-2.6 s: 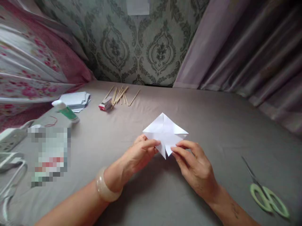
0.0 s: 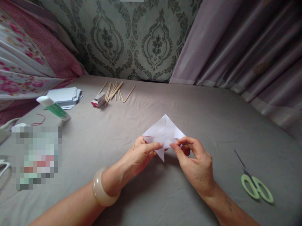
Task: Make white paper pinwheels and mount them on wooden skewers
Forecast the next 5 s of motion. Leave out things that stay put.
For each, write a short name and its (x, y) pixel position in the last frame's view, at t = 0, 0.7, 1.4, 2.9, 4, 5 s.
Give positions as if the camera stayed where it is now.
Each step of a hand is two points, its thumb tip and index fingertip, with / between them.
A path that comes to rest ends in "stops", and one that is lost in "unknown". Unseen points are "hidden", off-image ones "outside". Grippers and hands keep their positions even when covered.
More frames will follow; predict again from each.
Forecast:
white paper pinwheel: (165, 136) (165, 135) (164, 136) (166, 146) (164, 137) (159, 135)
left hand: (168, 146)/(167, 139) (168, 144)/(168, 145) (167, 144)/(168, 146) (167, 151)/(168, 144) (164, 138)/(164, 136) (159, 137)/(157, 136)
right hand: (174, 144)/(178, 144) (172, 145)/(177, 145) (171, 146)/(176, 145) (169, 145)/(171, 152) (168, 143)/(167, 141) (168, 156)/(161, 152)

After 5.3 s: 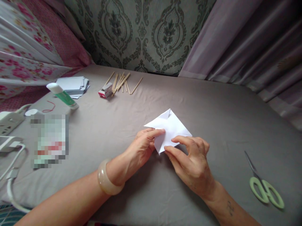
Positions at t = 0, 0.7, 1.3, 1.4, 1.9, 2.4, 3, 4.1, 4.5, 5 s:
white paper pinwheel: (167, 130) (169, 129) (170, 128) (170, 128) (171, 129) (171, 129) (151, 111) (124, 95) (147, 116) (150, 119)
green and white glue stick: (63, 96) (63, 96) (63, 96) (63, 96) (63, 96) (63, 96) (63, 96) (137, 112) (175, 120) (167, 127)
left hand: (169, 132)/(165, 131) (171, 133)/(165, 136) (173, 134)/(169, 135) (173, 134)/(169, 135) (174, 135)/(169, 135) (174, 135)/(169, 136) (151, 112)/(149, 112) (123, 94)/(125, 99) (147, 116)/(145, 118) (151, 119)/(148, 123)
right hand: (170, 151)/(167, 150) (175, 139)/(177, 141) (177, 138)/(177, 140) (176, 138)/(177, 140) (177, 139)/(177, 141) (177, 139)/(177, 141) (186, 107)/(185, 107) (139, 98)/(142, 93) (175, 122)/(175, 114) (170, 130)/(168, 123)

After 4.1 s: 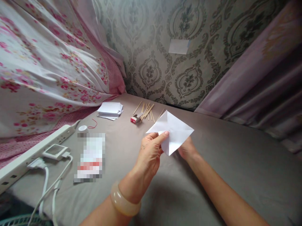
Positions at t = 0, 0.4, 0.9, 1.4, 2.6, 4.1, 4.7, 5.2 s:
white paper pinwheel: (170, 132) (179, 149) (182, 153) (185, 152) (176, 144) (189, 155) (194, 155) (195, 156)
green and white glue stick: (177, 146) (213, 162) (207, 168) (205, 169) (195, 177) (214, 153) stops
left hand: (172, 132)/(169, 133) (180, 149)/(177, 151) (184, 153)/(181, 156) (188, 157)/(187, 164) (173, 146)/(172, 142) (186, 157)/(186, 154) (196, 159)/(193, 162) (199, 164)/(198, 164)
right hand: (175, 132)/(176, 128) (213, 164)/(212, 155) (207, 171)/(207, 164) (206, 174)/(204, 164) (205, 174)/(193, 174) (199, 175)/(194, 171) (203, 169)/(201, 170) (202, 169)/(200, 172)

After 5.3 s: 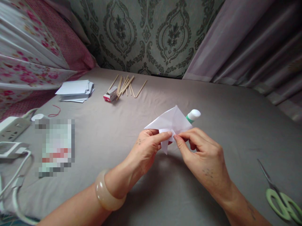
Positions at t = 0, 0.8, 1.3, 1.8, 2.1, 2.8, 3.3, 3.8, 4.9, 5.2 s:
white paper pinwheel: (170, 126) (170, 128) (167, 128) (173, 142) (173, 139) (178, 132) (173, 139) (164, 129) (170, 129) (170, 130)
left hand: (173, 133)/(174, 132) (175, 133)/(174, 134) (172, 133)/(171, 137) (176, 144)/(174, 142) (175, 138)/(174, 139) (166, 124)/(170, 128) (174, 137)/(170, 136) (164, 130)/(161, 131) (174, 135)/(171, 135) (175, 136)/(172, 136)
right hand: (177, 138)/(176, 141) (177, 139)/(175, 142) (175, 140)/(173, 144) (173, 136)/(171, 137) (174, 133)/(172, 136) (181, 127)/(178, 127) (176, 131)/(174, 132) (167, 146)/(165, 146) (178, 138)/(176, 141) (178, 137)/(176, 141)

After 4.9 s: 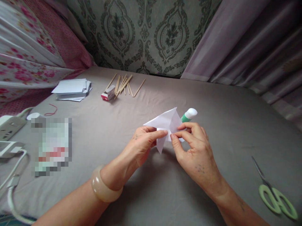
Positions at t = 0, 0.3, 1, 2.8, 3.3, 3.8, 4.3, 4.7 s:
white paper pinwheel: (167, 128) (167, 128) (165, 130) hidden (161, 124) (165, 122) (167, 111) (168, 114)
green and white glue stick: (188, 116) (188, 116) (188, 116) (176, 134) (177, 139) (181, 128) (215, 111) (197, 114)
left hand: (171, 133)/(168, 134) (172, 134)/(169, 134) (163, 133)/(160, 134) unknown
right hand: (174, 136)/(172, 139) (174, 136)/(172, 139) (193, 122)/(205, 117) (182, 142)/(169, 134) (179, 143)/(170, 131) (182, 134)/(171, 127) (212, 110)/(204, 111) (187, 118)/(191, 115)

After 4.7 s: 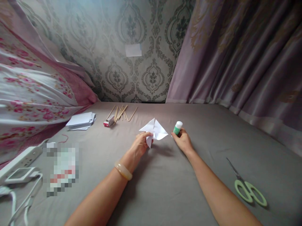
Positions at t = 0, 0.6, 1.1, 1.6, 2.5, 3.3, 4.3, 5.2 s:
white paper pinwheel: (154, 131) (153, 133) (155, 133) (157, 133) (158, 133) (158, 134) (155, 135) (158, 138)
left hand: (153, 135)/(151, 134) (153, 137)/(150, 136) (157, 138)/(154, 138) (160, 138)/(157, 137) (162, 138)/(160, 139) (161, 138)/(158, 140) (154, 136)/(151, 136) (161, 140)/(157, 142)
right hand: (171, 133)/(175, 131) (161, 142)/(164, 140) (159, 140)/(159, 141) (162, 139)/(163, 142) (163, 139)/(163, 142) (162, 140)/(162, 143) (168, 139)/(165, 138) (164, 140)/(163, 142)

